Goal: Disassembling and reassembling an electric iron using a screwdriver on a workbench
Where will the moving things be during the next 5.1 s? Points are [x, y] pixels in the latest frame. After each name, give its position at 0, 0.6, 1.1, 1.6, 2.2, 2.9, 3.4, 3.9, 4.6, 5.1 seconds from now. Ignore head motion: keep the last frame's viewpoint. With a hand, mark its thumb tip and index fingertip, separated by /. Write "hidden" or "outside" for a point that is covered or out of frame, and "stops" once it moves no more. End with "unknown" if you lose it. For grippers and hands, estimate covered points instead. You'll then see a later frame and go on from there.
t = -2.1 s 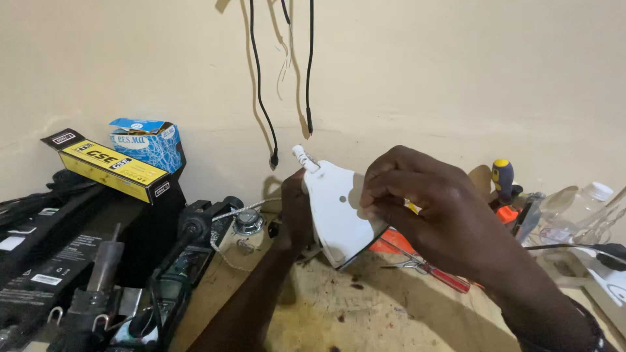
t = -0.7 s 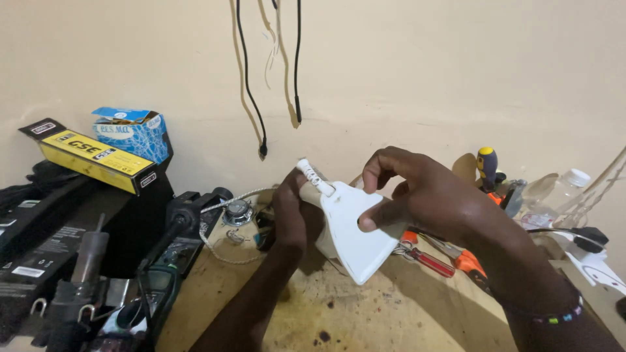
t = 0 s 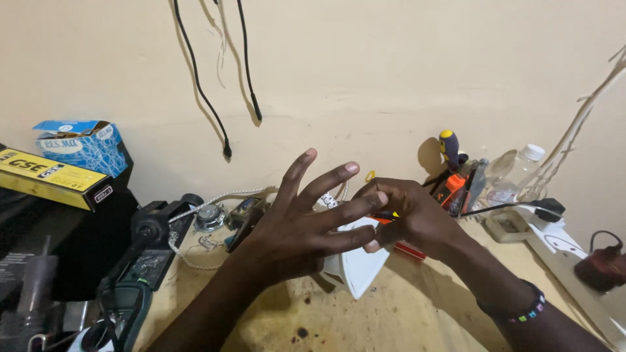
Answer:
white electric iron: [350, 256] [357, 223] [334, 201] [326, 204] [324, 215] [320, 217] [321, 215] [336, 199] [300, 234] [251, 231]
red-handled screwdriver: [403, 248] [403, 248] [385, 235] [375, 232] [432, 153] [427, 196] [421, 194] [491, 149] [463, 141] [400, 180]
left hand: [340, 218]/[372, 231] [350, 196]/[372, 200] [311, 189]/[341, 187] [311, 196]/[328, 189] [307, 187]/[312, 196] [307, 197]/[306, 200] [292, 191]/[305, 198] [307, 185]/[339, 158] [312, 197]/[346, 170] [263, 208]/[300, 184]
right hand: [366, 250]/[366, 220] [369, 208]/[376, 186] [389, 244]/[391, 232] [379, 250]/[380, 233] [433, 151]/[456, 119] [452, 182]/[517, 166] [439, 178]/[506, 163] [512, 128]/[555, 117] [479, 122]/[503, 114] [406, 173]/[425, 169]

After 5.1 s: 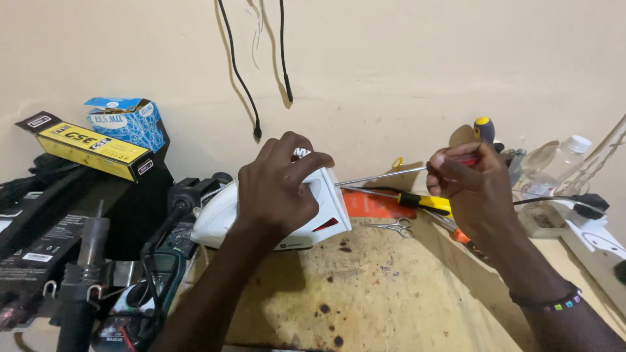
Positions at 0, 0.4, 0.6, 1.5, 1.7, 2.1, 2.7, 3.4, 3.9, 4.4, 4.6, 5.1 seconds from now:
white electric iron: [279, 210] [276, 205] [274, 202] [273, 200] [273, 200] [273, 200] [273, 196] [277, 196] [303, 251] [281, 241] [286, 245] [287, 245]
red-handled screwdriver: [428, 168] [424, 170] [421, 166] [422, 165] [423, 172] [425, 167] [421, 169] [435, 161] [462, 177] [421, 184] [418, 193] [423, 192]
left hand: [290, 189]/[328, 167] [289, 182]/[325, 161] [287, 179]/[323, 157] [282, 179]/[318, 157] [281, 179]/[317, 156] [286, 176]/[322, 155] [279, 179]/[317, 155] [295, 167]/[334, 149] [330, 217]/[359, 188] [306, 217]/[331, 193] [320, 203]/[341, 197] [315, 208]/[340, 199]
right hand: [436, 161]/[456, 158] [440, 154]/[433, 156] [445, 158]/[433, 148] [439, 165]/[429, 146] [442, 151]/[424, 154] [448, 147]/[433, 144] [443, 156]/[424, 152] [459, 140]/[443, 148] [481, 151]/[471, 161] [439, 185]/[435, 173] [433, 185]/[426, 184] [442, 179]/[429, 181]

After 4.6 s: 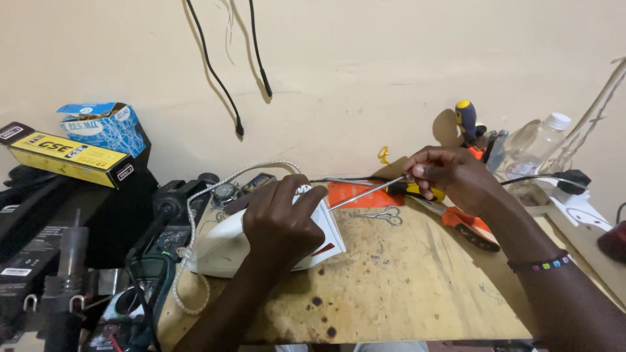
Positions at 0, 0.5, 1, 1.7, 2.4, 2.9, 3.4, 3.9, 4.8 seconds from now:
red-handled screwdriver: [401, 179] [404, 178] [407, 186] [406, 181] [409, 188] [408, 189] [407, 190] [409, 190] [403, 183]
left hand: [301, 195]/[321, 188] [297, 201]/[321, 190] [299, 204]/[322, 192] [293, 221]/[320, 197] stops
right hand: [415, 171]/[409, 170] [422, 164]/[410, 167] [426, 175]/[416, 180] [427, 178]/[417, 175] [425, 170]/[415, 186] [425, 163]/[409, 177] [422, 172]/[409, 183] [419, 164]/[406, 181] [421, 177]/[412, 176]

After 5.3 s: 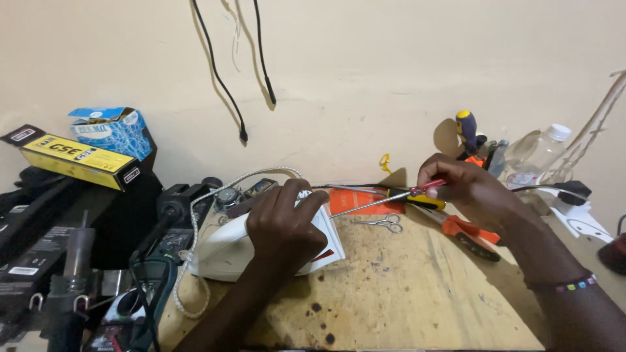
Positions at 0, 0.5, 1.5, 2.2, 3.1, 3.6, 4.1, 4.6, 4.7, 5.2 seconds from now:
white electric iron: [269, 243] [270, 244] [269, 245] [274, 233] [268, 246] [271, 243] [259, 225] [257, 201] [255, 200] [256, 188]
red-handled screwdriver: [409, 193] [409, 193] [415, 190] [425, 172] [496, 148] [451, 202] [366, 193] [363, 152] [368, 142] [375, 118]
left hand: [297, 225]/[323, 201] [297, 226]/[322, 203] [296, 229]/[322, 202] [254, 194]/[252, 183] [254, 204]/[246, 200] [259, 191]/[252, 196] [233, 200]/[248, 179] [240, 183]/[255, 155] [236, 175]/[256, 150] [244, 167]/[269, 143]
right hand: [426, 193]/[424, 189] [429, 192]/[427, 181] [430, 176]/[426, 184] [444, 162]/[441, 165] [526, 120]/[527, 133] [529, 197]/[478, 178] [384, 184]/[405, 182] [381, 130]/[368, 128] [379, 110]/[375, 126] [384, 92]/[378, 110]

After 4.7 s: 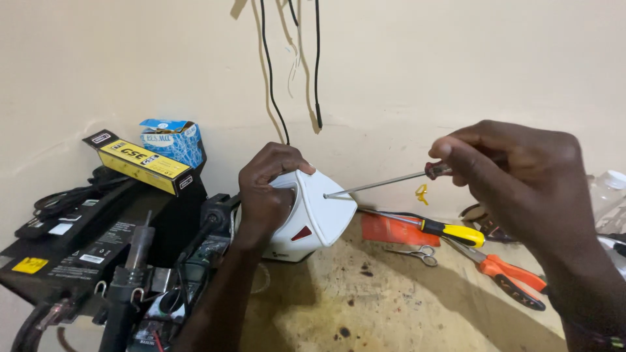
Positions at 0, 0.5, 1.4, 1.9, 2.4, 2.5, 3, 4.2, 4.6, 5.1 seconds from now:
white electric iron: [303, 215] [304, 204] [306, 203] [306, 202] [302, 198] [306, 202] [306, 199] [317, 232] [358, 287] [375, 301]
red-handled screwdriver: [425, 173] [426, 149] [430, 149] [430, 158] [425, 145] [427, 150] [430, 151] [458, 166] [401, 217] [430, 239]
left hand: [286, 190]/[310, 169] [294, 183]/[321, 163] [294, 182]/[324, 157] [293, 178]/[323, 154] [294, 179]/[323, 156] [295, 178]/[325, 156] [296, 177]/[325, 155] [309, 217]/[350, 204] [397, 302]/[430, 309] [364, 327]/[426, 330]
right hand: [441, 144]/[433, 158] [440, 126]/[431, 142] [447, 124]/[432, 137] [446, 127]/[430, 141] [451, 143]/[431, 132] [447, 136]/[433, 132] [443, 126]/[431, 148] [479, 154]/[467, 163] [416, 234]/[410, 229] [360, 227]/[354, 225]

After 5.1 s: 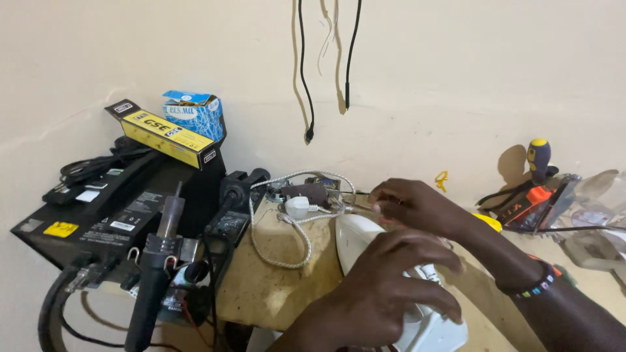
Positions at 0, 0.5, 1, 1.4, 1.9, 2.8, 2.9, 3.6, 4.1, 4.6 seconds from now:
white electric iron: [401, 282] [400, 288] [400, 288] [408, 300] [387, 244] [381, 239] stops
white plug with braided cord: [297, 205] [304, 199] [514, 123] [605, 170] outside outside outside outside outside outside
left hand: [390, 306]/[456, 309] [298, 201]/[299, 195] [481, 142]/[541, 79] [387, 275]/[416, 258] [378, 242]/[396, 211] [379, 231]/[387, 206] [388, 229]/[393, 217] [401, 220]/[398, 223] [399, 222]/[397, 221] [400, 220]/[383, 227]
right hand: [380, 211]/[373, 209] [415, 199]/[406, 196] [482, 149]/[535, 65] [580, 156]/[589, 151] [594, 221]/[619, 202] outside outside outside outside outside

